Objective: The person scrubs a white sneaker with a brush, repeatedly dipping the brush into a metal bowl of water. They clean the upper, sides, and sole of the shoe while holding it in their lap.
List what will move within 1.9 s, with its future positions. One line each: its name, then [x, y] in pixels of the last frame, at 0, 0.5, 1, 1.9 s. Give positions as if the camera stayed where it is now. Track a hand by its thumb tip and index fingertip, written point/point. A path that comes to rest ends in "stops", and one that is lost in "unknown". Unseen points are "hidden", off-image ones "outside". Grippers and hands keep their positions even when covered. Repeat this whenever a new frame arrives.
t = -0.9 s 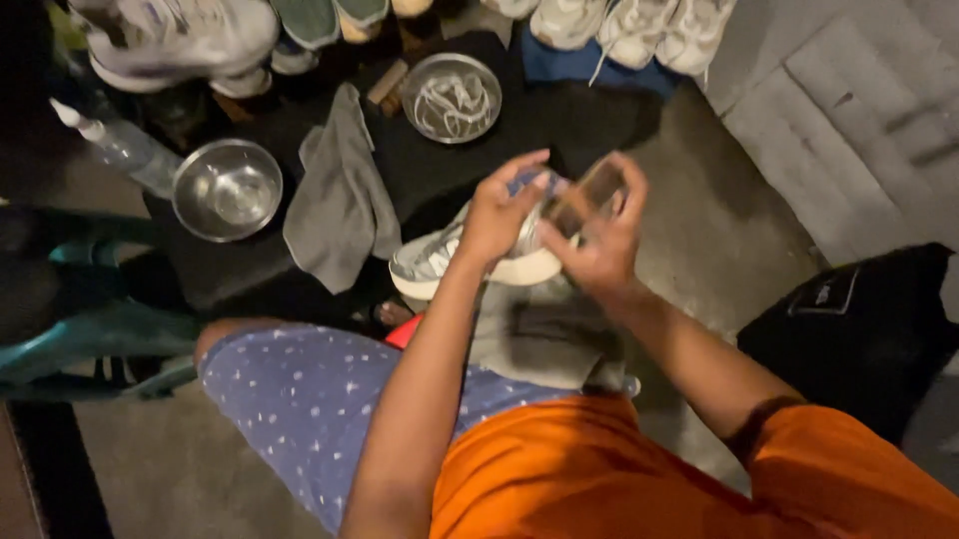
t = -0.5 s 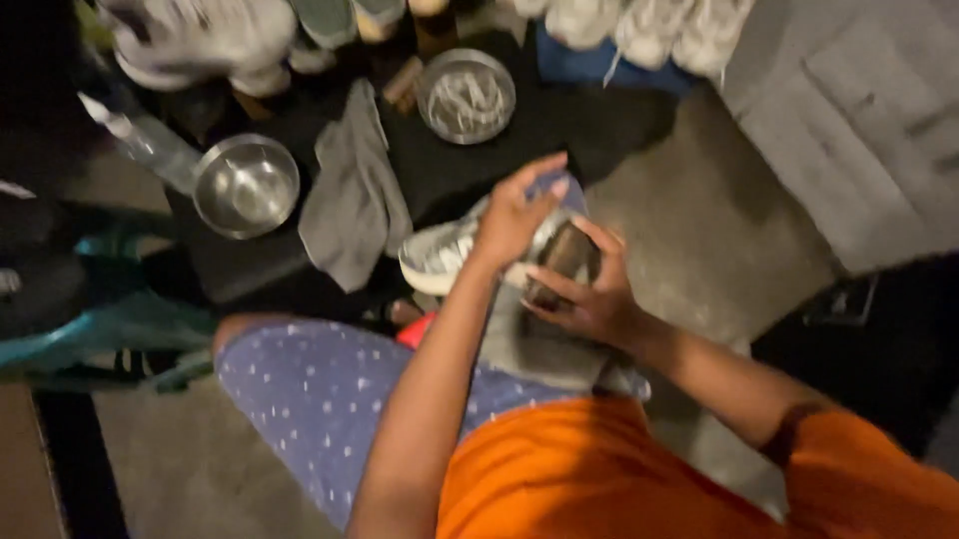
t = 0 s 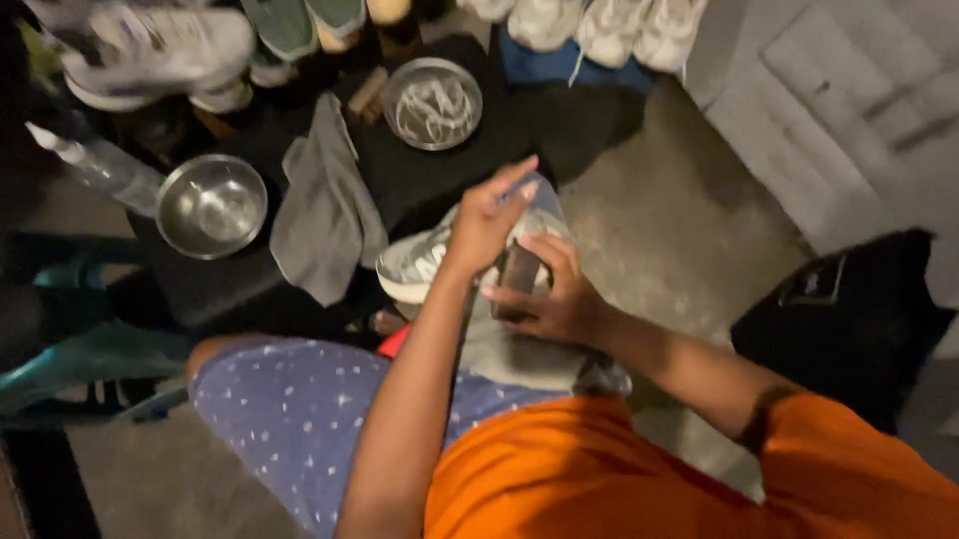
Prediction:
wooden scrub brush: [518, 279] [526, 266] [526, 256] [570, 198]
right hand: [495, 326]/[489, 295] [522, 247]/[544, 206] [529, 247]/[567, 191] [526, 225]/[543, 188]

